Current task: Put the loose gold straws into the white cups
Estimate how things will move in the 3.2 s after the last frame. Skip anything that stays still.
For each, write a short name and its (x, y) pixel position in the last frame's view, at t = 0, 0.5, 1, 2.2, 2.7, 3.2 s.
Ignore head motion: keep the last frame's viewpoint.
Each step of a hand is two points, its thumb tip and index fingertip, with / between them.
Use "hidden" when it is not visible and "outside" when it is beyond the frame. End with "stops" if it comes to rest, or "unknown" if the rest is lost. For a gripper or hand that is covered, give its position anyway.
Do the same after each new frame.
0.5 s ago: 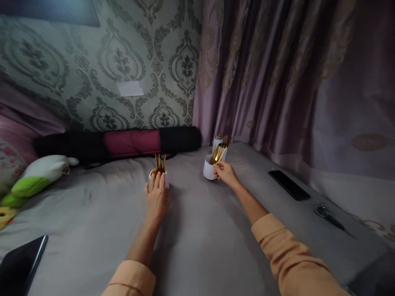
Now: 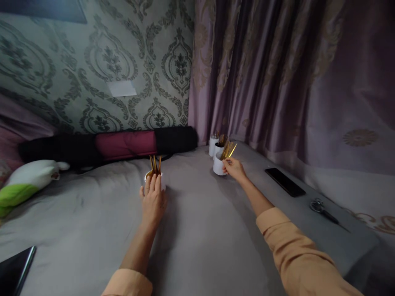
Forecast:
white cup with gold straws: (220, 164) (225, 162) (224, 161) (224, 161) (224, 161) (229, 161)
right hand: (223, 161)/(223, 162) (227, 158)/(227, 158) (226, 157)/(226, 158) (226, 159)/(226, 158) (227, 159)/(226, 155) (212, 159)/(212, 155)

